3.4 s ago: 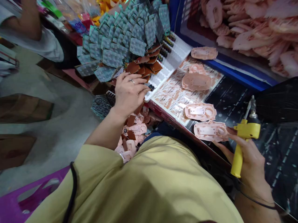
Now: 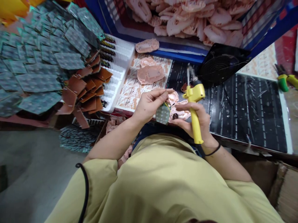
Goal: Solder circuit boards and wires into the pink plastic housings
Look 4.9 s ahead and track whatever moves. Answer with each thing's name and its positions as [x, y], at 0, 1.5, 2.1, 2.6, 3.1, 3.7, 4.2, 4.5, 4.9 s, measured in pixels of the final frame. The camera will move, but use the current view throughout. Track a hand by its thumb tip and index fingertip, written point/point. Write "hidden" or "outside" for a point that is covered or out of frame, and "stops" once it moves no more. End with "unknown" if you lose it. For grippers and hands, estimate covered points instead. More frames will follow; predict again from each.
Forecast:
yellow soldering gun: [195, 100] [201, 86] [200, 102] [197, 106] [199, 108] [201, 112] [212, 128] [220, 140] [218, 137]
pink plastic housing: [180, 113] [181, 113] [180, 112] [180, 107] [181, 110] [182, 112] stops
green and brown wired circuit board: [163, 114] [166, 119] [163, 113] hidden hidden hidden hidden hidden hidden
left hand: [174, 94]/[175, 94] [184, 113]/[182, 111] [184, 96]/[172, 99] [175, 103]/[178, 104] [193, 94]/[188, 97] [178, 111]/[176, 112] stops
right hand: [172, 119]/[184, 107] [181, 102]/[187, 95] [184, 123]/[188, 109] [186, 116]/[185, 110] [186, 120]/[188, 113] [187, 121]/[189, 115] unknown

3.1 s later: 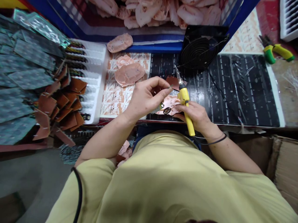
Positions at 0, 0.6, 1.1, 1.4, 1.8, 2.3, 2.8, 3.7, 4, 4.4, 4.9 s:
yellow soldering gun: [185, 102] [188, 105] [200, 120] [209, 130] [207, 129] [213, 124] [206, 123] [205, 92] [182, 78] [204, 64] [210, 79]
green and brown wired circuit board: [173, 82] [173, 82] [173, 82] [173, 82] [173, 82] [173, 82] [173, 82] [173, 82] [173, 82] [179, 76] [180, 85]
left hand: [171, 90]/[169, 93] [165, 108]/[164, 110] [167, 109]/[164, 109] [166, 109]/[164, 109] [167, 108]/[165, 109] [164, 107]/[164, 108] [164, 105]/[164, 106] [162, 100]/[162, 100] [150, 90]/[150, 92] [157, 84]/[158, 89] [156, 78]/[162, 82]

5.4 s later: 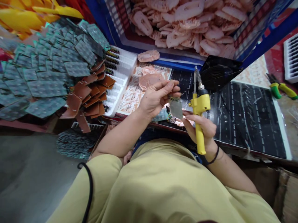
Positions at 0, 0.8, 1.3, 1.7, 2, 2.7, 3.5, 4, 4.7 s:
yellow soldering gun: [199, 110] [177, 87] [185, 83] [206, 92] [218, 99] [216, 105] [210, 112] [211, 112] [218, 117]
pink plastic housing: hidden [162, 101] [170, 101] [180, 103] stops
green and brown wired circuit board: [176, 108] hidden hidden [166, 103] [161, 104] hidden hidden hidden hidden
left hand: [172, 80]/[179, 86] [158, 87]/[152, 89] [172, 90]/[165, 92] [185, 94]/[177, 94] [182, 100]/[183, 101] [173, 100]/[173, 101] stops
right hand: [184, 119]/[187, 118] [173, 100]/[171, 95] [173, 98]/[176, 91] [190, 104]/[192, 100] [202, 109]/[203, 107] [203, 120]/[204, 105] [205, 117]/[209, 113] [206, 120]/[209, 115] [210, 121]/[219, 113]

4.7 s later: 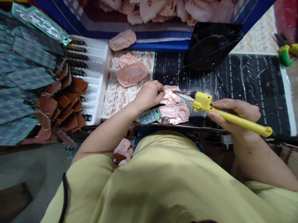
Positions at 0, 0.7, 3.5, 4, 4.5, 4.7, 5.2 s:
yellow soldering gun: [211, 107] [206, 109] hidden hidden [227, 109] [230, 106] [233, 99]
pink plastic housing: [175, 114] [175, 114] [125, 157] [124, 151] hidden hidden hidden
pink plastic housing: [169, 95] [169, 95] [121, 151] [116, 152] hidden hidden hidden
left hand: [161, 93]/[163, 95] [164, 97]/[162, 98] [126, 167]/[125, 153] [119, 164]/[110, 155] [114, 156]/[112, 156] [121, 146]/[122, 141] [139, 62]/[133, 56]
right hand: [202, 112]/[212, 102] [198, 116]/[204, 112] unknown

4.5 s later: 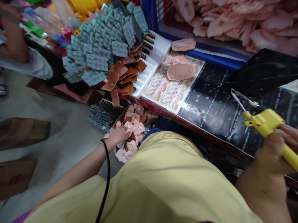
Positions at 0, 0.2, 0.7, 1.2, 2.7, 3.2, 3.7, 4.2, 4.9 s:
yellow soldering gun: [270, 128] [274, 128] [281, 122] [252, 111] [237, 113] [269, 129] [236, 122] [233, 123] [237, 114]
pink plastic housing: [181, 71] [181, 71] [180, 71] [203, 95] [209, 107] [222, 123] [206, 120] [204, 119] [202, 116]
pink plastic housing: [180, 60] [180, 60] [180, 60] [180, 60] [180, 60] [205, 107] [211, 100] [208, 96] [208, 96]
pink plastic housing: [183, 45] [183, 45] [183, 45] [183, 45] [206, 56] [206, 84] [216, 84] [213, 85] [203, 81]
left hand: [129, 131]/[126, 131] [140, 124]/[141, 122] [190, 63]/[185, 57] [196, 101]/[204, 100] [195, 61]/[203, 52] [206, 106]/[212, 93] [204, 100]/[200, 93] [213, 97]/[214, 88] [162, 43]/[151, 47]
right hand: [272, 137]/[284, 129] [271, 134]/[286, 127] [263, 126]/[287, 120] [232, 118]/[231, 110] [217, 120]/[221, 114] [236, 138]/[245, 131] [217, 131]/[219, 125] [211, 131]/[216, 124] [216, 120]/[220, 115]

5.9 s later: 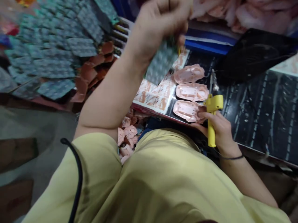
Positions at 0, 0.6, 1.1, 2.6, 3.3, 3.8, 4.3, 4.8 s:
yellow soldering gun: [213, 110] [219, 114] [264, 152] [241, 148] [239, 140] [238, 134] [244, 135] [238, 135]
pink plastic housing: [189, 111] [197, 112] stops
left hand: [200, 35]/[194, 45] [189, 107]/[187, 109] [187, 109]/[185, 111] stops
right hand: [195, 124]/[198, 117] [199, 121]/[201, 118] [253, 159]/[279, 141] [237, 151]/[243, 152] unknown

